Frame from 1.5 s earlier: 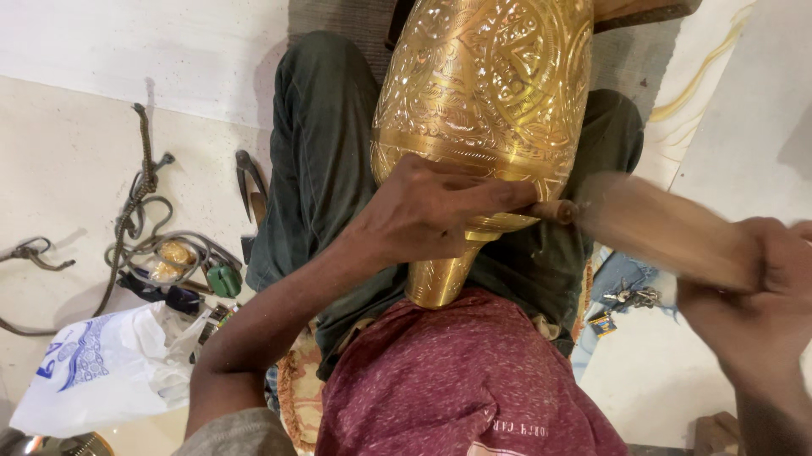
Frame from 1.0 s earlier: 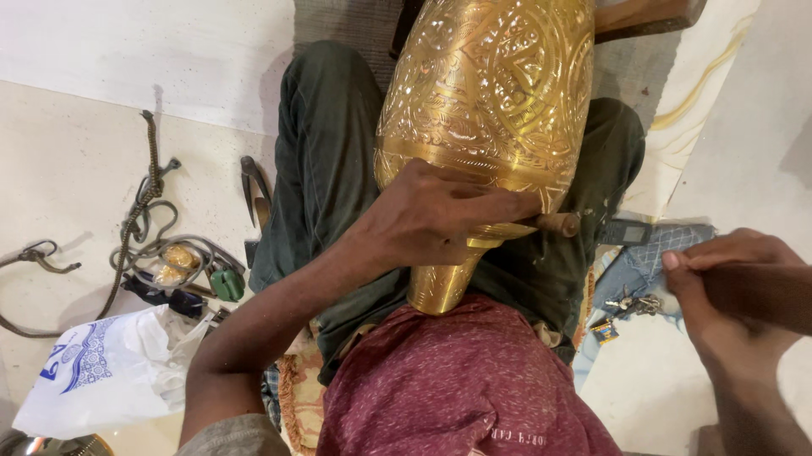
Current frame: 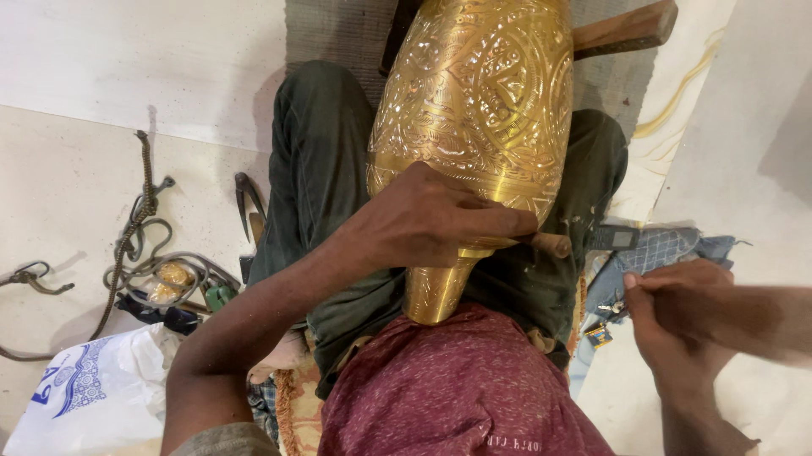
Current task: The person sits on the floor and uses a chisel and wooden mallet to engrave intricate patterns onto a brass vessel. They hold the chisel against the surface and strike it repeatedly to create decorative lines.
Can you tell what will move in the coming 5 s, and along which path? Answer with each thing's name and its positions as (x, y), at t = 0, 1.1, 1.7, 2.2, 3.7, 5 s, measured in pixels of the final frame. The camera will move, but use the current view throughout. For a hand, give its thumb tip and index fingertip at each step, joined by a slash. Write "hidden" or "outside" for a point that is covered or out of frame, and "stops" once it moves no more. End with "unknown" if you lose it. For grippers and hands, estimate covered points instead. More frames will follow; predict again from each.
small metal chisel: (535, 239) (484, 195) (474, 206) (467, 220) (481, 226) (522, 244)
wooden mallet stick: (742, 319) (595, 251) (586, 223) (759, 187) (620, 259) (767, 335)
left hand: (498, 235)/(534, 224) (466, 217)/(477, 198) (453, 223)/(471, 191) (440, 217)/(465, 196) (459, 218)/(488, 205) (490, 242)/(524, 229)
right hand: (631, 286)/(646, 283) (544, 305)/(560, 287) (568, 284)/(592, 274) (630, 260)/(648, 247) (681, 285)/(696, 262) (646, 276)/(670, 270)

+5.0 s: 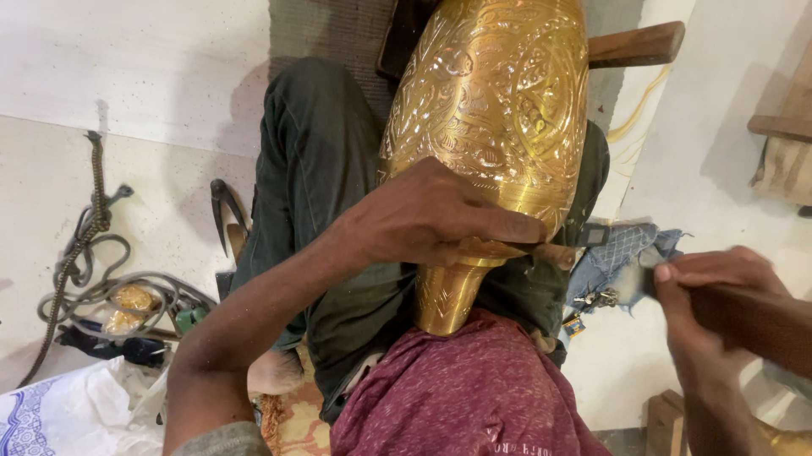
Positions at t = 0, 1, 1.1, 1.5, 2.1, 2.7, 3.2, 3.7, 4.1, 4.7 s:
small metal chisel: (540, 251) (542, 266) (543, 266) (547, 272) (542, 284) (541, 290) (532, 293) (526, 186) (533, 251) (540, 282)
wooden mallet stick: (759, 324) (667, 290) (750, 347) (754, 349) (740, 368) (658, 334) (681, 361) (616, 246) (622, 265) (605, 340)
left hand: (504, 248)/(545, 236) (495, 252)/(546, 246) (494, 249)/(549, 250) (500, 242)/(546, 262) (506, 252)/(546, 269) (502, 255)/(544, 276) (497, 248)/(537, 277) (485, 224)/(520, 181) (491, 247)/(528, 236) (501, 255)/(516, 257)
right hand: (645, 275)/(670, 269) (642, 278)/(681, 266) (637, 287)/(675, 269) (636, 294)/(675, 287) (646, 289)/(663, 300) (626, 317)/(653, 309) (643, 318)/(654, 328) (560, 298)/(575, 283) (562, 286)/(575, 282) (578, 320)/(597, 315)

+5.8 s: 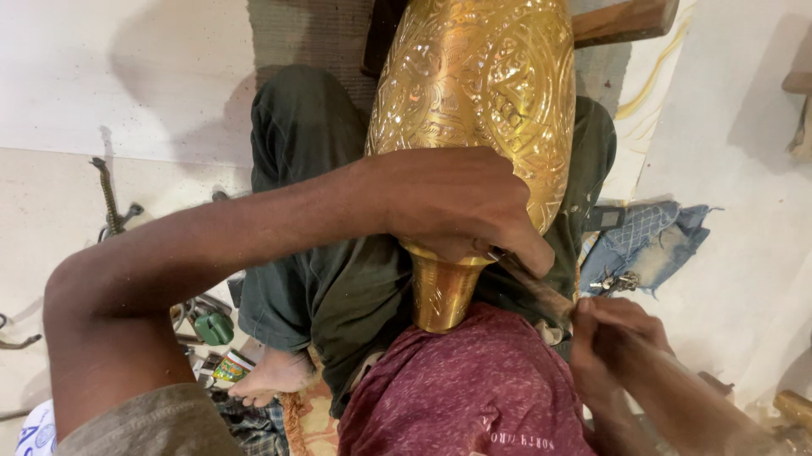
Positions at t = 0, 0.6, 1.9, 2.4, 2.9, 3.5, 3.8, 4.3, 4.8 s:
small metal chisel: (533, 286) (530, 287) (531, 284) (535, 280) (539, 278) (540, 277) (537, 264) (532, 204) (544, 257)
wooden mallet stick: (666, 390) (672, 395) (598, 330) (672, 389) (689, 389) (696, 389) (601, 298) (597, 256) (641, 250)
left hand: (509, 249)/(508, 258) (494, 250)/(505, 258) (490, 247)/(523, 262) (486, 251)/(528, 260) (485, 246)/(527, 258) (495, 243)/(543, 260) (501, 239)/(546, 246) (494, 241)/(534, 188) (498, 235)/(551, 245)
right hand: (577, 300)/(589, 307) (574, 304)/(604, 307) (570, 304)/(598, 302) (573, 299)/(601, 300) (581, 298)/(583, 311) (579, 302)/(605, 304) (565, 298)/(592, 301) (514, 301)/(527, 286) (567, 299)/(586, 292)

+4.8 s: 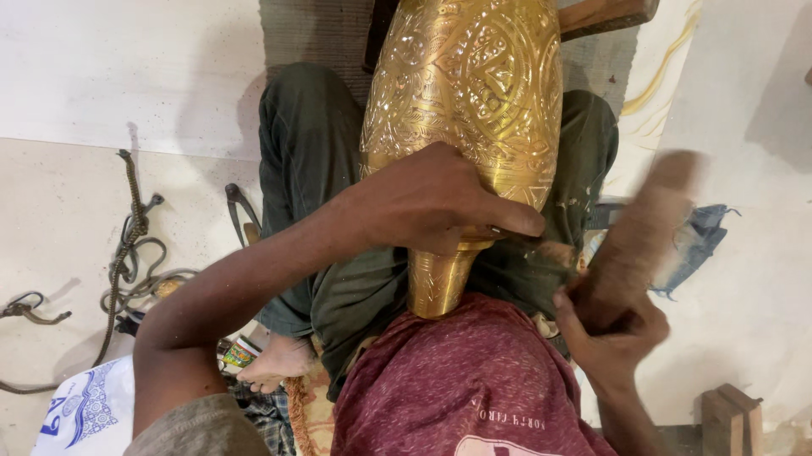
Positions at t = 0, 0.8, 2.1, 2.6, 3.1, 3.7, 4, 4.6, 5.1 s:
small metal chisel: (534, 246) (528, 235) (518, 227) (529, 232) (516, 224) (528, 225) (526, 224) (523, 225) (521, 219)
wooden mallet stick: (638, 243) (600, 235) (584, 211) (708, 256) (585, 214) (604, 203) (616, 260) (642, 239) (657, 235)
left hand: (490, 225)/(540, 233) (483, 225)/(543, 229) (499, 240)/(532, 217) (483, 229)/(535, 218) (476, 225)/(535, 218) (465, 220)/(537, 216) (465, 223)/(527, 212) (454, 214)/(525, 208) (464, 218)/(522, 206)
right hand: (563, 292)/(582, 286) (577, 286)/(596, 291) (585, 281)/(608, 288) (585, 268)/(604, 269) (579, 273)/(605, 271) (585, 271)/(609, 273) (581, 273)/(609, 278) (578, 266)/(595, 276) (574, 260)/(592, 272)

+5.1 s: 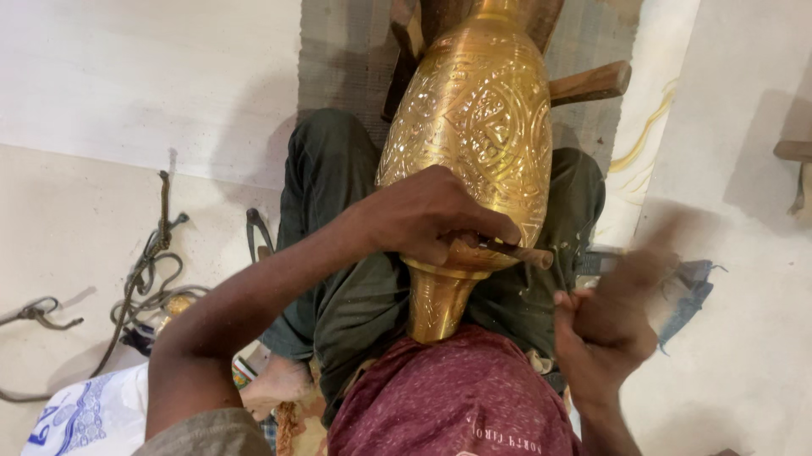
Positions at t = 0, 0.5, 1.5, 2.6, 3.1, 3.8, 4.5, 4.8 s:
small metal chisel: (515, 252) (505, 246) (505, 248) (510, 246) (510, 245) (509, 243) (502, 237) (501, 235)
wooden mallet stick: (639, 276) (564, 241) (562, 249) (711, 325) (706, 317) (662, 266) (552, 230) (655, 247)
left hand: (463, 249)/(516, 240) (486, 260)/(518, 241) (485, 265)/(510, 243) (472, 261)/(510, 233) (463, 250)/(508, 228) (478, 254)/(510, 228) (472, 254)/(502, 222) (467, 245)/(499, 220)
right hand: (565, 297)/(582, 308) (568, 302)/(584, 294) (567, 298)/(585, 298) (575, 298)/(597, 299) (572, 299)/(600, 293) (572, 295)/(585, 310) (571, 286)/(589, 286) (567, 279)/(583, 292)

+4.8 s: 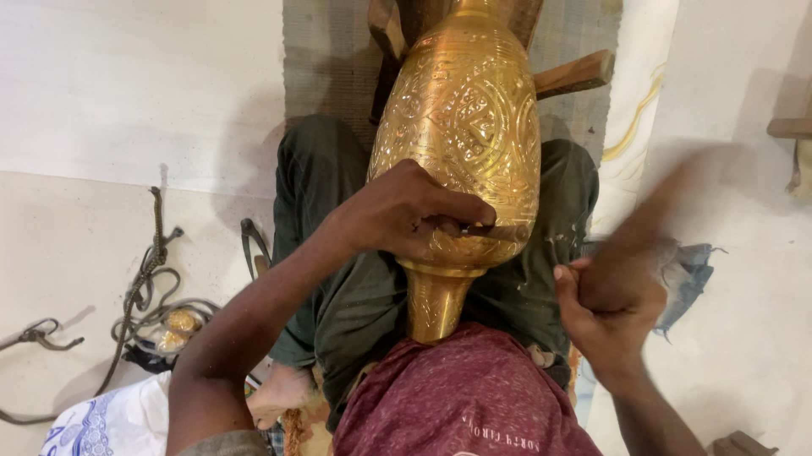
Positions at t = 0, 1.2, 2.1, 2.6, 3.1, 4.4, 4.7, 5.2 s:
small metal chisel: (495, 232) (492, 224) (488, 220) (470, 221) (499, 223) (489, 219) stops
wooden mallet stick: (650, 234) (688, 226) (622, 249) (564, 234) (670, 232) (588, 234) (663, 228) (594, 236)
left hand: (461, 244)/(492, 216) (444, 238)/(485, 207) (447, 238)/(483, 199) (450, 240)/(484, 203) (447, 219)/(488, 204) (446, 215)/(483, 205) (442, 220)/(481, 202) (435, 217)/(479, 198)
right hand: (564, 272)/(581, 284) (569, 264)/(588, 260) (579, 272)/(601, 269) (592, 275)/(609, 286) (610, 274)/(625, 268) (612, 271)/(629, 270) (614, 269)/(633, 269) (619, 269)/(637, 262)

